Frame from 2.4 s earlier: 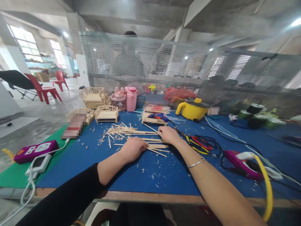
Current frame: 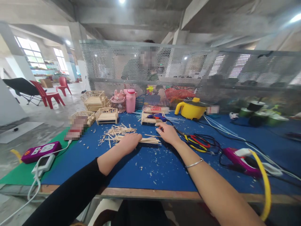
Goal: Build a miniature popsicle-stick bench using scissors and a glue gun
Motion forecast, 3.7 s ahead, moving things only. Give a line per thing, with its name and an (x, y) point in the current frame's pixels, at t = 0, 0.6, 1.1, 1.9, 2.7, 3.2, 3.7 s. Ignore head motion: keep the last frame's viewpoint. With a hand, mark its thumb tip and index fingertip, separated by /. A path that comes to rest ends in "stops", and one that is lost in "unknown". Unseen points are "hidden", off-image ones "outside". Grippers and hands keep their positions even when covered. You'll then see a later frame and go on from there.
bundle of long wooden sticks: (143, 140) (106, 105) (108, 106) (88, 104) (75, 104) (89, 107) (92, 106)
pile of short stick offcuts: (117, 132) (117, 132) (117, 132) (114, 132) (110, 130) (108, 132) (108, 132)
left hand: (137, 140)/(139, 141) (112, 109)/(111, 105) (118, 111)/(116, 112) (104, 105)/(101, 105) (99, 103)/(96, 103) (106, 107)/(104, 106) (106, 109)/(105, 109)
right hand: (157, 130)/(155, 127) (152, 125)/(150, 126) (120, 118)/(121, 116) (116, 121)/(121, 116) (107, 153)/(118, 132) (118, 144)/(127, 126) (124, 130)/(122, 131)

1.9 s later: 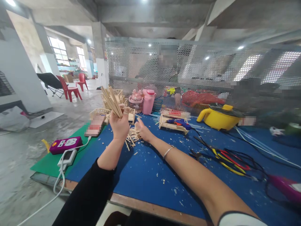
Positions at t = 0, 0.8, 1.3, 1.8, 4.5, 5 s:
bundle of long wooden sticks: (114, 105) (104, 105) (116, 109) (116, 107) (149, 124) (172, 138)
left hand: (129, 108)/(126, 107) (127, 106)/(123, 105) (134, 111)/(131, 109) (129, 111)/(128, 111) (162, 134)/(161, 136) (180, 155)/(178, 157)
right hand: (135, 124)/(139, 119) (125, 157)/(136, 135) (137, 149)/(146, 130) (144, 135)/(140, 136) (165, 128)/(162, 124) (168, 141)/(164, 141)

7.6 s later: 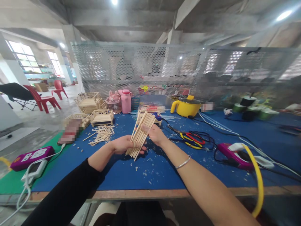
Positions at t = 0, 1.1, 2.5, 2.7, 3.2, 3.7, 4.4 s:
bundle of long wooden sticks: (141, 134) (135, 136) stops
left hand: (141, 145)/(145, 143) (136, 142)/(130, 135) (136, 141)/(134, 132) (136, 140)/(130, 131) (133, 136)/(131, 129) (134, 136)/(132, 131) (132, 135)/(128, 128)
right hand: (142, 125)/(137, 123) (177, 154)/(180, 156) (164, 144)/(169, 146) (147, 137)/(150, 129) (137, 136)/(143, 128) (148, 137)/(151, 128) (156, 136)/(157, 135)

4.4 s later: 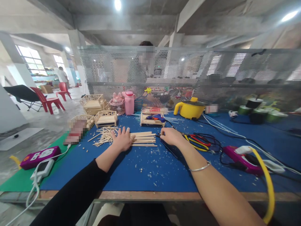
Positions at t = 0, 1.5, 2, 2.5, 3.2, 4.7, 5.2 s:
dark-handled cutting pliers: (161, 137) (161, 136) (156, 114) (154, 125) (154, 134) stops
left hand: (136, 136)/(131, 129) (130, 143)/(133, 145) (140, 130)/(139, 122) (150, 138)/(152, 141) (113, 141)/(118, 138) (118, 142)/(123, 140) (119, 141)/(123, 140)
right hand: (160, 138)/(160, 137) (165, 142)/(167, 145) (162, 118)/(165, 122) (147, 141)/(139, 129) (156, 146)/(156, 141) (156, 142)/(154, 138) (156, 142)/(154, 138)

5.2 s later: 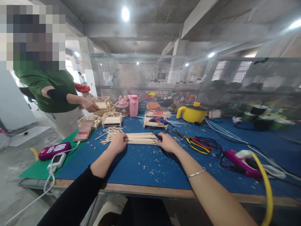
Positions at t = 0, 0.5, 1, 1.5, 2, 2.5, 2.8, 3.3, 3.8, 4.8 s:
dark-handled cutting pliers: (158, 136) (158, 136) (158, 136) (158, 136) (157, 137) (158, 136) (158, 135) (159, 135) (158, 135) (161, 131)
left hand: (123, 141)/(127, 140) (123, 139)/(128, 139) (129, 143)/(132, 145) (129, 142)/(130, 144) (122, 142)/(124, 137) (123, 142)/(125, 137) (124, 142)/(128, 137) (124, 141)/(127, 136) (124, 141)/(127, 137) (134, 133)/(135, 137)
right hand: (158, 143)/(157, 139) (158, 143)/(157, 139) (158, 143)/(157, 139) (157, 142)/(157, 139) (158, 143)/(157, 139) (158, 143)/(157, 138) (158, 143)/(157, 137) (159, 141)/(157, 136) (160, 141)/(157, 137) (159, 136)/(159, 135)

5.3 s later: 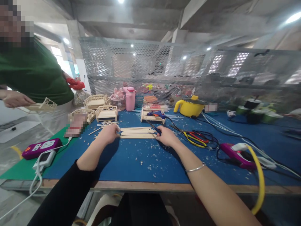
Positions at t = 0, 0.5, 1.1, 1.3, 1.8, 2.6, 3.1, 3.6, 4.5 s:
dark-handled cutting pliers: (157, 131) (158, 126) (151, 129) (154, 128) (154, 131) (153, 131) (158, 130) stops
left hand: (118, 135)/(119, 132) (120, 131)/(122, 124) (131, 133)/(127, 124) (133, 134)/(130, 129) (125, 138)/(122, 139) (124, 139)/(124, 140) (118, 136)/(118, 135) (122, 136)/(120, 137) (124, 138)/(121, 139)

